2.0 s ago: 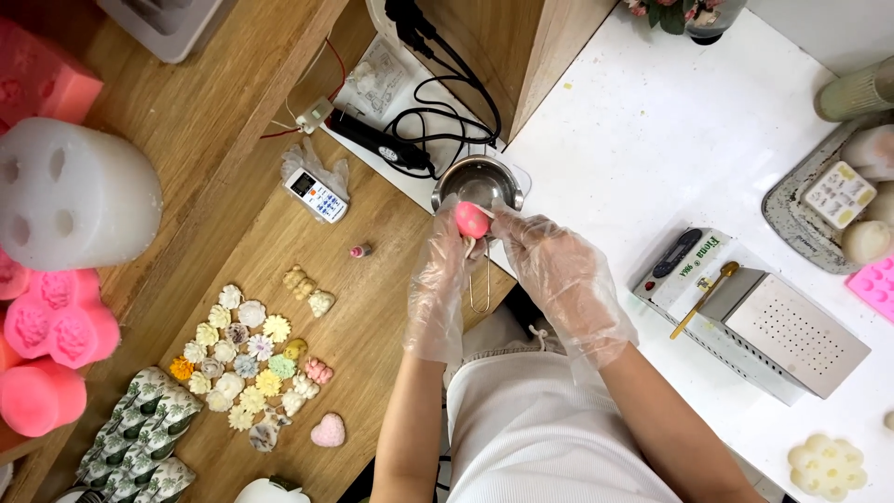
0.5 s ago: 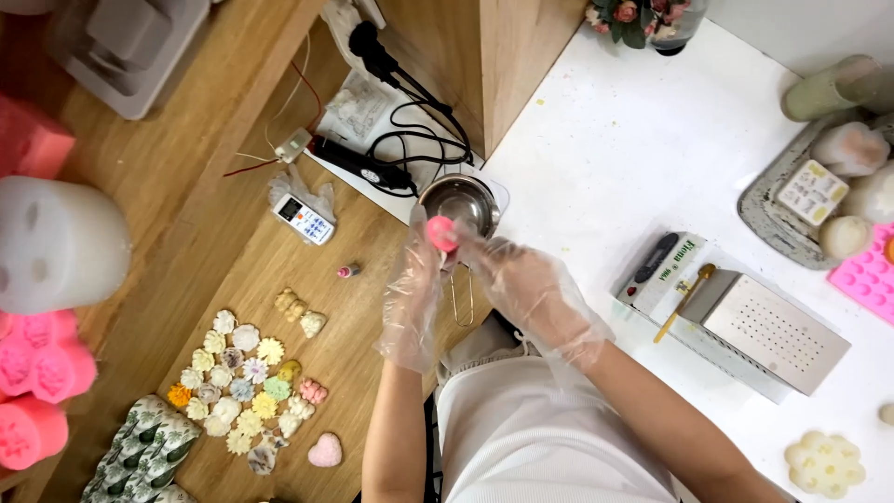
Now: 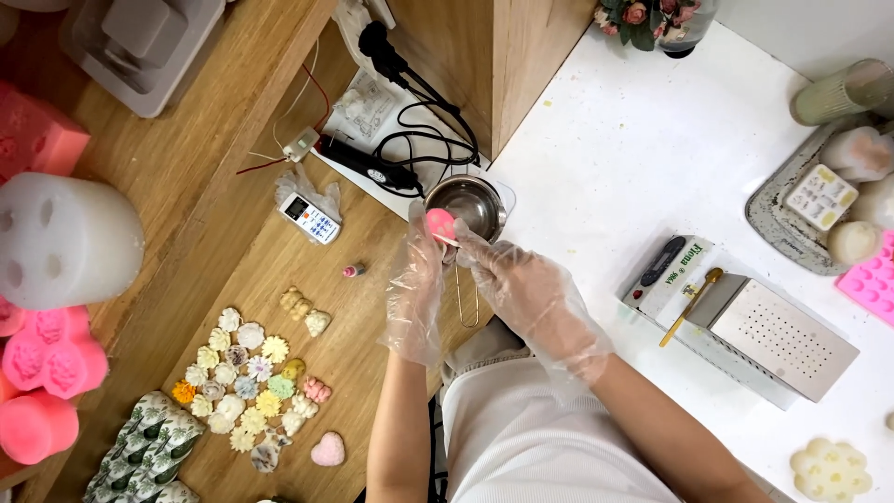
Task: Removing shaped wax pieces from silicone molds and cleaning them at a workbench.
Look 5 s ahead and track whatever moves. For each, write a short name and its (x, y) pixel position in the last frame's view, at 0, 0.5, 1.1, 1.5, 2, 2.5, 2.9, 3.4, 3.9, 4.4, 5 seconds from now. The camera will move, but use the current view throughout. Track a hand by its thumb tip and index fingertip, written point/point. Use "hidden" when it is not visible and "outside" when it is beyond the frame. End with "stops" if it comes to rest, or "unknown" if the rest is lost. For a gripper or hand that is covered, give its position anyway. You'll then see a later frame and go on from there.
small round pink silicone mold: (440, 224) (440, 221) (436, 218) (437, 218) (436, 219) (443, 225) (447, 227) (452, 231) (448, 233) (430, 238) (464, 297)
yellow-handled scraper knife: (450, 242) (457, 238) (465, 234) (462, 242) (465, 236) (475, 227) hidden hidden hidden (495, 240) (498, 258)
left hand: (411, 207)/(449, 236) (409, 203)/(458, 211) (405, 205)/(446, 224) (405, 204)/(452, 221) (405, 204)/(454, 209) (410, 207)/(456, 227) (416, 205)/(456, 233) (423, 205)/(460, 235) (420, 209)/(457, 236) (402, 218)/(430, 240) (449, 289)/(446, 271)
right hand: (475, 262)/(457, 225) (473, 258)/(464, 221) (480, 255)/(472, 228) (477, 259)/(470, 227) (478, 254)/(471, 221) (499, 248)/(481, 224) (486, 245)/(470, 209) (485, 236)/(475, 203) (482, 245)/(477, 219) (510, 243)/(519, 258) (507, 260)/(520, 266)

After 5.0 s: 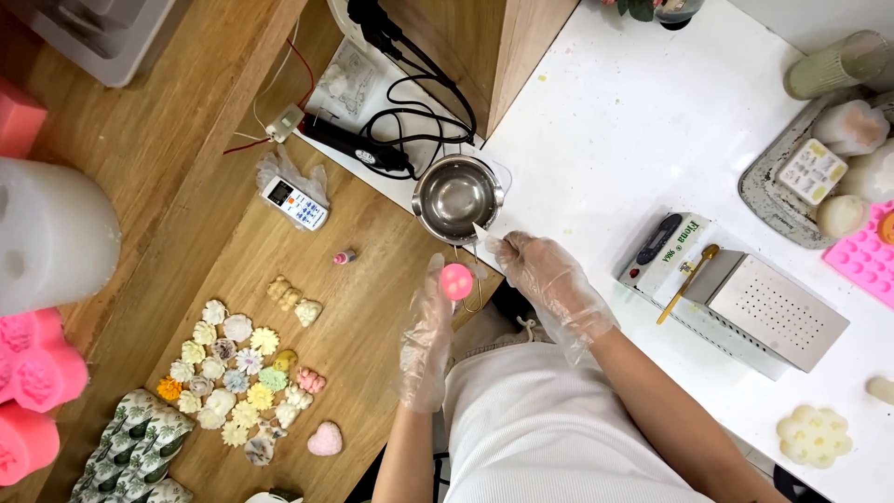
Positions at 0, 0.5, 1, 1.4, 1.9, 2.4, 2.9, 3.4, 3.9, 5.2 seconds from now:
small round pink silicone mold: (455, 281) (454, 277) (461, 276) (463, 259) (433, 248) (558, 259) (754, 277) (858, 275) (804, 125) (885, 124)
yellow-handled scraper knife: (489, 240) (515, 262) (497, 246) (534, 251) (570, 267) (669, 263) (822, 298) outside outside outside
left hand: (440, 273)/(436, 256) (445, 270)/(445, 256) (445, 259)/(458, 264) (442, 237)/(463, 253) (426, 228)/(446, 238) unknown
right hand: (498, 242)/(511, 247) (513, 261)/(521, 263) (505, 254)/(508, 249) (538, 260)/(544, 253) (574, 278)/(577, 271) (655, 270)/(654, 257) (803, 300)/(776, 281) outside/(874, 285) outside outside

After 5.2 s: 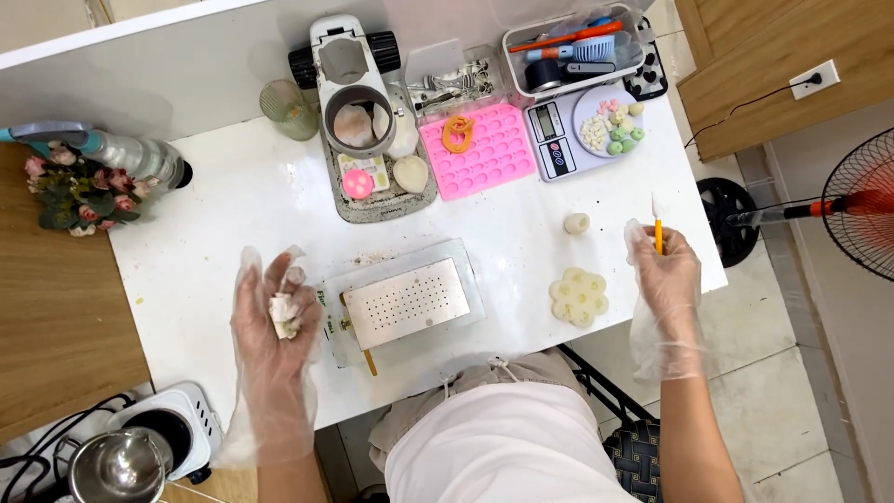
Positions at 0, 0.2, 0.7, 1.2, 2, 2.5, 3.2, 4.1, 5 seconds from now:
yellow-handled scraper knife: (658, 232) (647, 235) (601, 220) (576, 219) (381, 327) outside outside outside (174, 490)
small white cylindrical silicone mold: (576, 224) (576, 224) (576, 224) (563, 232) (327, 377) (177, 502) outside outside outside
crumpled white tissue: (285, 314) (330, 323) (357, 355) (374, 356) (345, 407) hidden hidden hidden hidden
left hand: (254, 262)/(291, 256) (283, 282)/(329, 270) (349, 323)/(351, 296) (367, 310)/(373, 297) (298, 381)/(323, 345) outside/(176, 491) outside/(138, 495) outside/(147, 490) outside
right hand: (633, 231)/(641, 234) (626, 237)/(628, 238) (567, 251)/(604, 210) (549, 245)/(566, 215) (388, 345)/(379, 324) outside/(227, 493) outside outside/(208, 492) outside/(209, 487)

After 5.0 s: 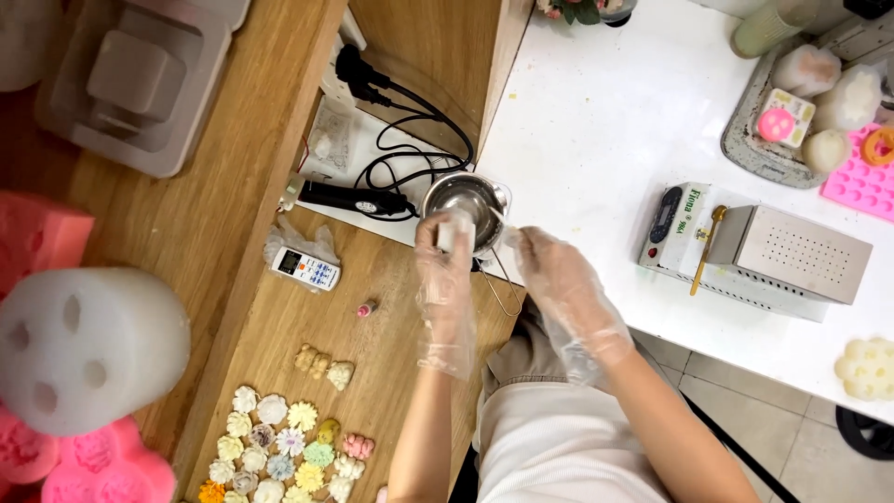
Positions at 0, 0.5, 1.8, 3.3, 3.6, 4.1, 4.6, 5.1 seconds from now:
yellow-handled scraper knife: (507, 224) (523, 234) hidden outside (892, 355) (871, 324) outside outside
small white cylindrical silicone mold: (453, 233) (438, 244) hidden hidden hidden hidden hidden hidden
translucent flower-shaped multi-cavity mold: (869, 369) (869, 369) (869, 369) (869, 369) (869, 369) (890, 310) outside outside
crumpled white tissue: hidden hidden (338, 381) (654, 277) (766, 282) outside outside outside
left hand: (461, 221)/(454, 218) (414, 255)/(418, 236) (274, 352)/(341, 310) (695, 212)/(681, 232) (810, 218)/(768, 237) outside outside outside
right hand: (514, 236)/(520, 242) (491, 271)/(501, 213) outside outside (881, 347)/(881, 348) (833, 332)/(852, 331) outside outside

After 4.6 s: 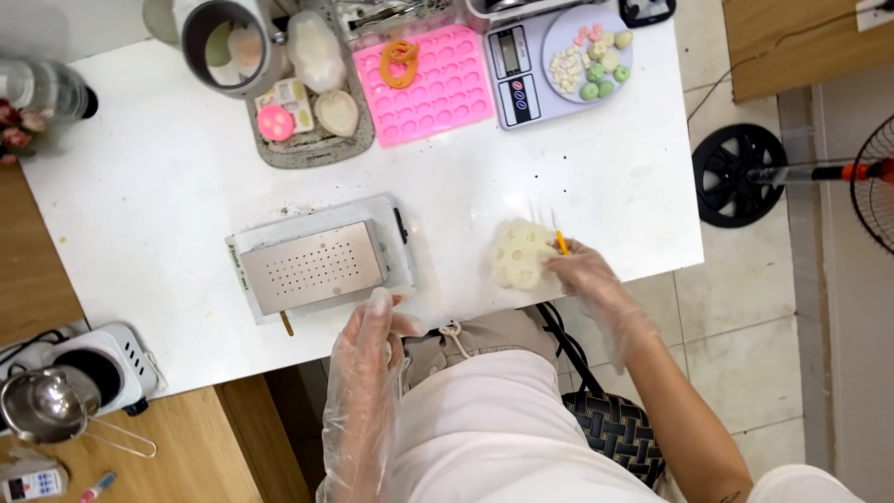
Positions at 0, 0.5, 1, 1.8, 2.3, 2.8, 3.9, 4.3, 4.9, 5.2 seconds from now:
yellow-handled scraper knife: (560, 240) (439, 243) (66, 365) (49, 487) (60, 465) (63, 465) (55, 475) (61, 472) (66, 454) (71, 444)
translucent flower-shaped multi-cavity mold: (522, 254) (385, 322) (117, 447) (48, 491) (62, 485) (88, 472) (58, 482) (96, 462) stops
crumpled white tissue: (341, 369) (324, 387) hidden hidden hidden hidden hidden hidden hidden hidden
left hand: (382, 294)/(404, 302) (254, 357)/(347, 299) (77, 487)/(111, 427) outside/(63, 485) (57, 499)/(80, 472) (77, 493)/(98, 468) outside/(83, 474) (83, 480)/(123, 462) (91, 476)/(129, 476) (85, 480)/(120, 461)
right hand: (541, 265)/(545, 252) (430, 285)/(422, 265) (75, 417)/(99, 383) (59, 488)/(74, 476) (69, 468)/(79, 457) (73, 465)/(86, 453) (63, 477)/(80, 459) (66, 476)/(82, 458) (69, 461)/(87, 446) (79, 450)/(101, 437)

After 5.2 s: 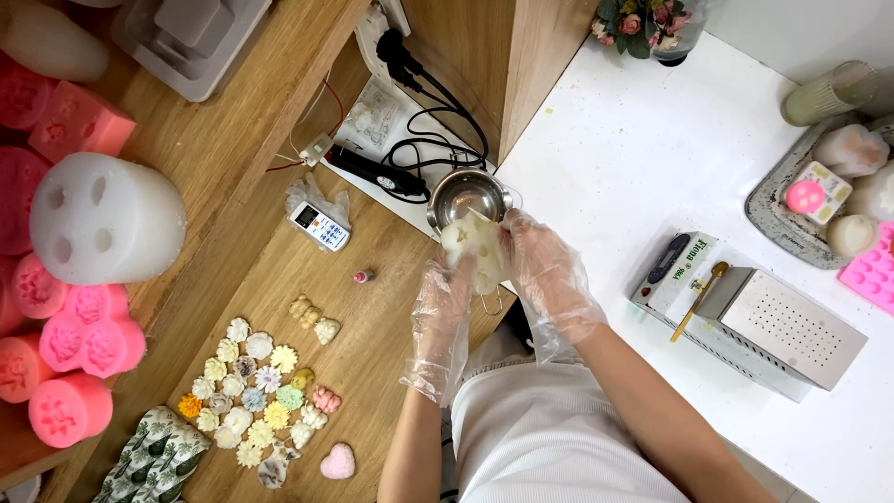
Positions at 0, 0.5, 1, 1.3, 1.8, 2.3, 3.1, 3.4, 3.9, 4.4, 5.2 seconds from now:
yellow-handled scraper knife: (493, 224) (495, 233) (494, 234) (499, 221) (482, 256) (485, 264) (483, 245) (485, 247) (486, 240) (487, 234) (483, 231)
translucent flower-shaped multi-cavity mold: (474, 249) (470, 249) (471, 250) (469, 251) (457, 239) (455, 240) (461, 242) (460, 244) (452, 240) (448, 237) (445, 232)
left hand: (471, 254)/(464, 256) (466, 254)/(458, 259) (467, 254)/(458, 257) (465, 255)/(458, 252) (418, 257)/(430, 245) (422, 243)/(448, 260) (442, 251)/(455, 267) (435, 238)/(450, 264) (451, 249)/(445, 241) (445, 246)/(440, 238) (435, 235)/(435, 236)
right hand: (502, 234)/(508, 237) (501, 241)/(506, 244) (499, 241)/(508, 239) (508, 230)/(520, 237) (494, 263)/(506, 259) (494, 271)/(504, 262) (490, 255)/(498, 249) (489, 255)/(494, 245) (498, 243)/(507, 245) (492, 242)/(499, 242) (494, 238)/(501, 239)

